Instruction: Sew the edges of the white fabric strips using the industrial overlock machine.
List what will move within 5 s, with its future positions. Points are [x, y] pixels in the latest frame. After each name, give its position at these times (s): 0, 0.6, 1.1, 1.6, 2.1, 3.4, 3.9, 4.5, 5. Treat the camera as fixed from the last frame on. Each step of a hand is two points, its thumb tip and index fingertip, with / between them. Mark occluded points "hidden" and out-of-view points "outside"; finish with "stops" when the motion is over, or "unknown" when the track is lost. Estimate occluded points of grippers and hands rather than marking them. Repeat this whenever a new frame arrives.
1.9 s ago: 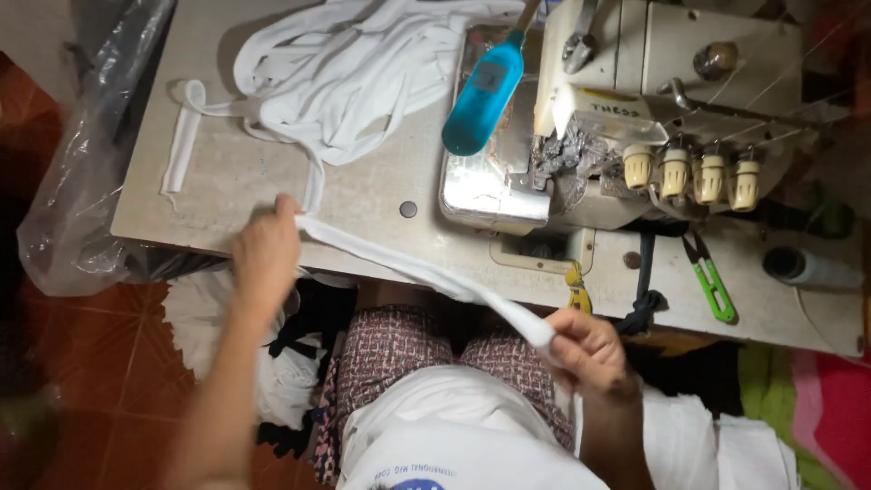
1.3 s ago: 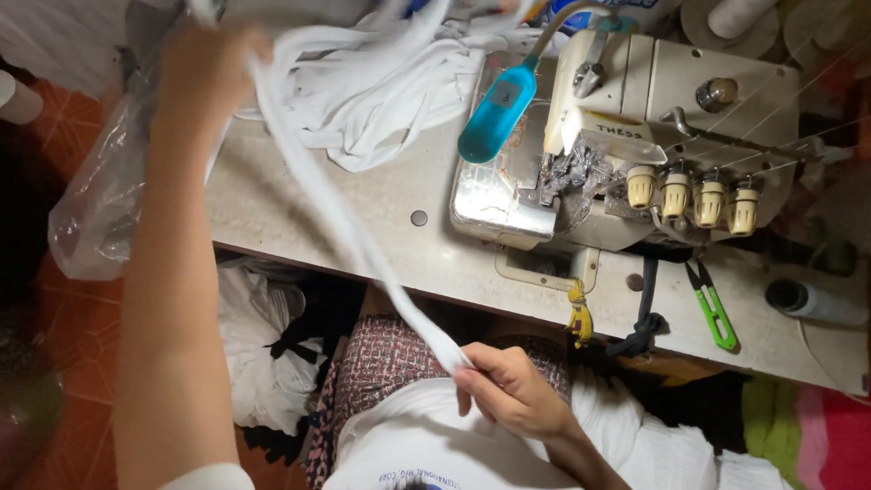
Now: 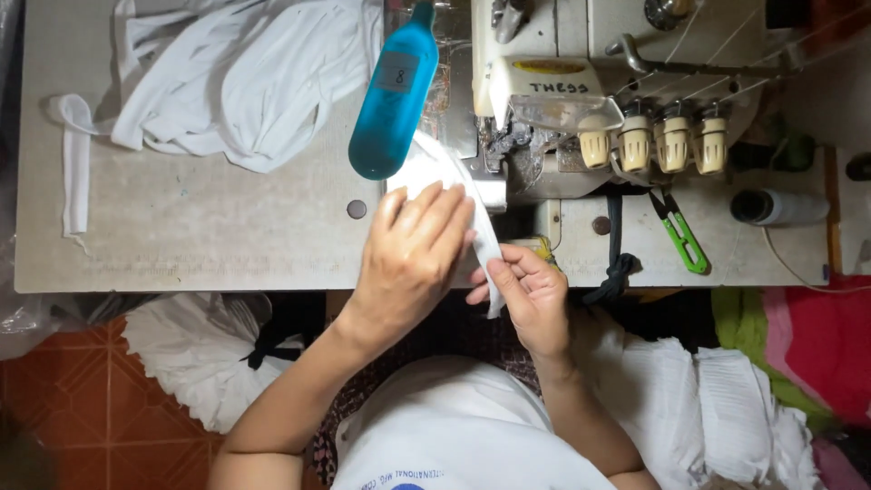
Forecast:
white fabric strip: [449, 170] [488, 174] [457, 68] [484, 135] [478, 138] [326, 165] stops
left hand: [475, 226]/[468, 197] [486, 139]/[479, 82] [482, 230]/[489, 215] [450, 239]/[483, 202] [457, 205]/[458, 180] [311, 188]/[236, 157] [309, 186]/[252, 173] [357, 229]/[332, 216] [492, 422]/[482, 405]
right hand: [491, 264]/[483, 254] [499, 251]/[490, 248] [498, 236]/[488, 247] [509, 205]/[508, 246] [553, 242]/[543, 282] [698, 336]/[665, 356] [630, 388]/[627, 393] [612, 398]/[623, 410] [554, 430]/[549, 425]

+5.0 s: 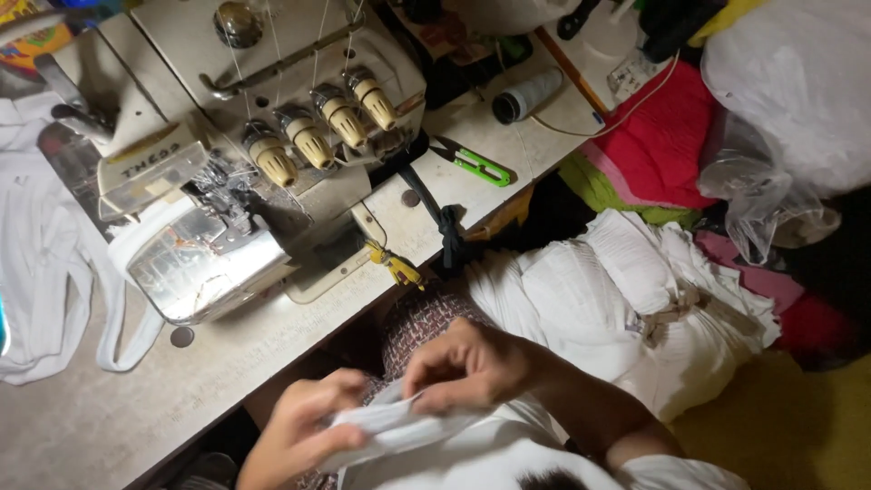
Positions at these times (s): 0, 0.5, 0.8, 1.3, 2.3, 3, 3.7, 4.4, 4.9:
white fabric strip: [395, 422] [190, 453] [210, 370] [291, 352] [290, 304] [295, 334] [282, 325] [299, 319] [300, 347]
left hand: [369, 443]/[372, 429] outside [34, 432]/[57, 407] [278, 369]/[272, 346] [204, 269]/[189, 239] [178, 273]/[154, 250] [207, 329]/[176, 292] [163, 300]/[160, 301] [187, 337]/[184, 311]
right hand: [414, 412]/[409, 411] [359, 358]/[360, 352] [384, 287]/[375, 299] [308, 363]/[290, 317] [351, 325]/[355, 315] [370, 365]/[366, 347] [340, 350]/[330, 344] [379, 334]/[387, 326] [376, 371]/[384, 370]

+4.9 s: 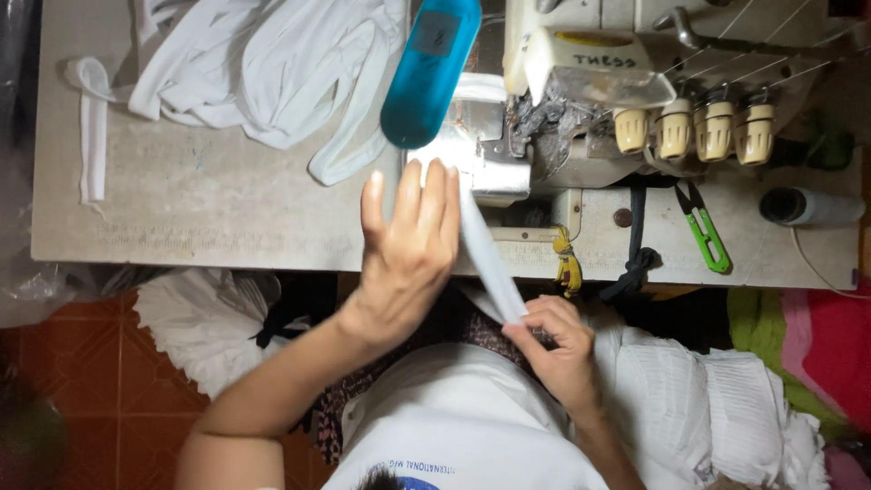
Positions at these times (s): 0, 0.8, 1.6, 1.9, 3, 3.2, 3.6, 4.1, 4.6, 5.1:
white fabric strip: [490, 265] [509, 264] [504, 231] [508, 204] [498, 215] [495, 219] [501, 203] [505, 191] [505, 209] [501, 190]
left hand: [447, 195]/[457, 173] [500, 216]/[515, 163] [480, 221]/[511, 172] [491, 223]/[515, 172] [478, 325]/[478, 325] [481, 333]/[473, 330] [473, 351]/[477, 350] [484, 369]/[469, 374] [475, 187]/[511, 137] [463, 198]/[514, 145]
right hand: [508, 328]/[516, 333] [488, 364]/[503, 366] [503, 278]/[505, 287] [508, 238]/[505, 246] [480, 340]/[484, 355] [478, 318]/[479, 313] [474, 340]/[472, 334] [486, 347]/[501, 362] [487, 349]/[509, 361] [486, 291]/[483, 292]

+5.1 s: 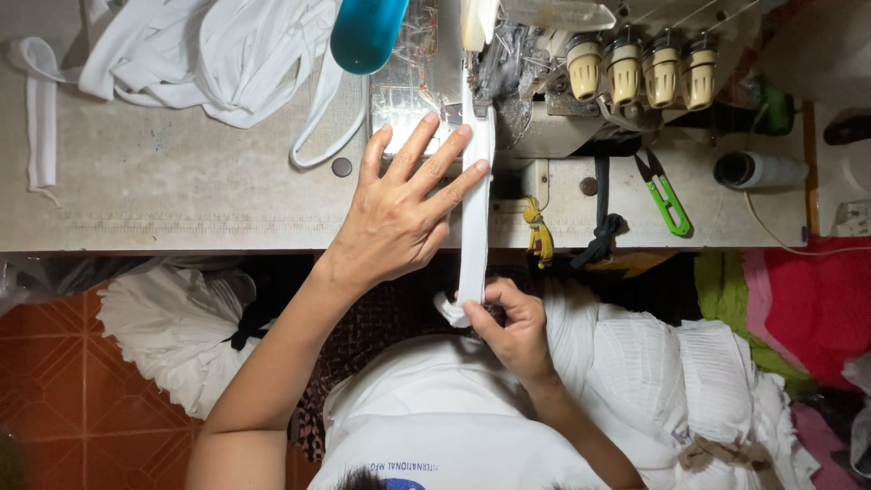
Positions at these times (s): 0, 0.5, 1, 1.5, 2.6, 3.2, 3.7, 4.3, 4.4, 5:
white fabric strip: [475, 204] [476, 177] [536, 166] [513, 194] [478, 162] [486, 155] [477, 126] [472, 100] [465, 101] [477, 7]
left hand: [437, 214]/[485, 161] [437, 217]/[478, 162] [468, 238]/[459, 194] [461, 305]/[451, 278] [465, 314]/[474, 309] [453, 167]/[478, 137] [447, 169]/[477, 151] [441, 183]/[470, 144] [438, 168]/[466, 135] [481, 159]/[502, 123]
right hand: [465, 304]/[462, 305] [469, 241]/[471, 245] [466, 209]/[475, 199] [459, 291]/[458, 291] [480, 305]/[465, 303] [477, 279]/[471, 278] [479, 226]/[474, 228] [479, 164]/[472, 182] [481, 151]/[475, 180] [541, 194]/[533, 241]

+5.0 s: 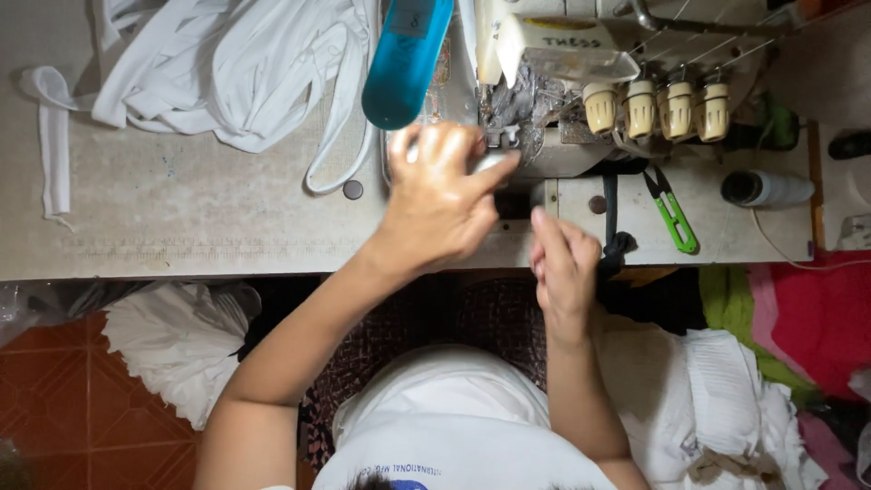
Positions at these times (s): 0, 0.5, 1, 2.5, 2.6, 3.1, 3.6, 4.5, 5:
white fabric strip: [468, 54] [389, 63] [316, 87] stops
white fabric strip: hidden hidden [605, 341] [456, 251] [448, 224] [488, 229] [502, 219] [479, 248] [465, 292]
left hand: [476, 183]/[497, 147] [389, 58]/[378, 28] [428, 279]/[440, 252] [462, 222]/[489, 191] [451, 167]/[462, 142] [422, 173]/[439, 160] [413, 244]/[426, 169] [420, 141]/[416, 143] [450, 231]/[481, 179]
right hand: [537, 212]/[530, 259] [570, 352]/[572, 356] [618, 346]/[610, 342] [451, 278]/[457, 262] [455, 261]/[467, 259] [531, 292]/[536, 265] [577, 288]/[579, 288] [513, 313]/[517, 320] [468, 343]/[472, 352]

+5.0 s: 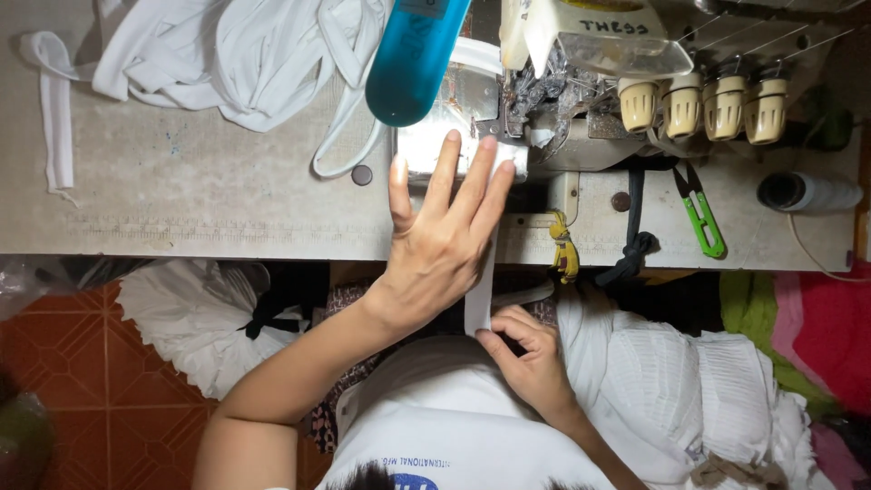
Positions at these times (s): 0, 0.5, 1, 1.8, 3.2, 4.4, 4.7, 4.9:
white fabric strip: [480, 279] [500, 256] [502, 229] [492, 214] [490, 205] [489, 212] [491, 201] [492, 198]
left hand: [469, 214]/[507, 161] [506, 214]/[508, 147] [484, 218]/[511, 165] [465, 278]/[483, 229] [461, 364]/[456, 359] [453, 208]/[500, 159] [455, 213]/[499, 163] [452, 216]/[498, 165]
right hand: [480, 330]/[484, 338] [491, 336]/[485, 347] [499, 273]/[485, 288] [475, 302]/[473, 289] [468, 353]/[454, 356] [472, 306]/[491, 328] [477, 279]/[479, 286] [477, 271]/[477, 276]

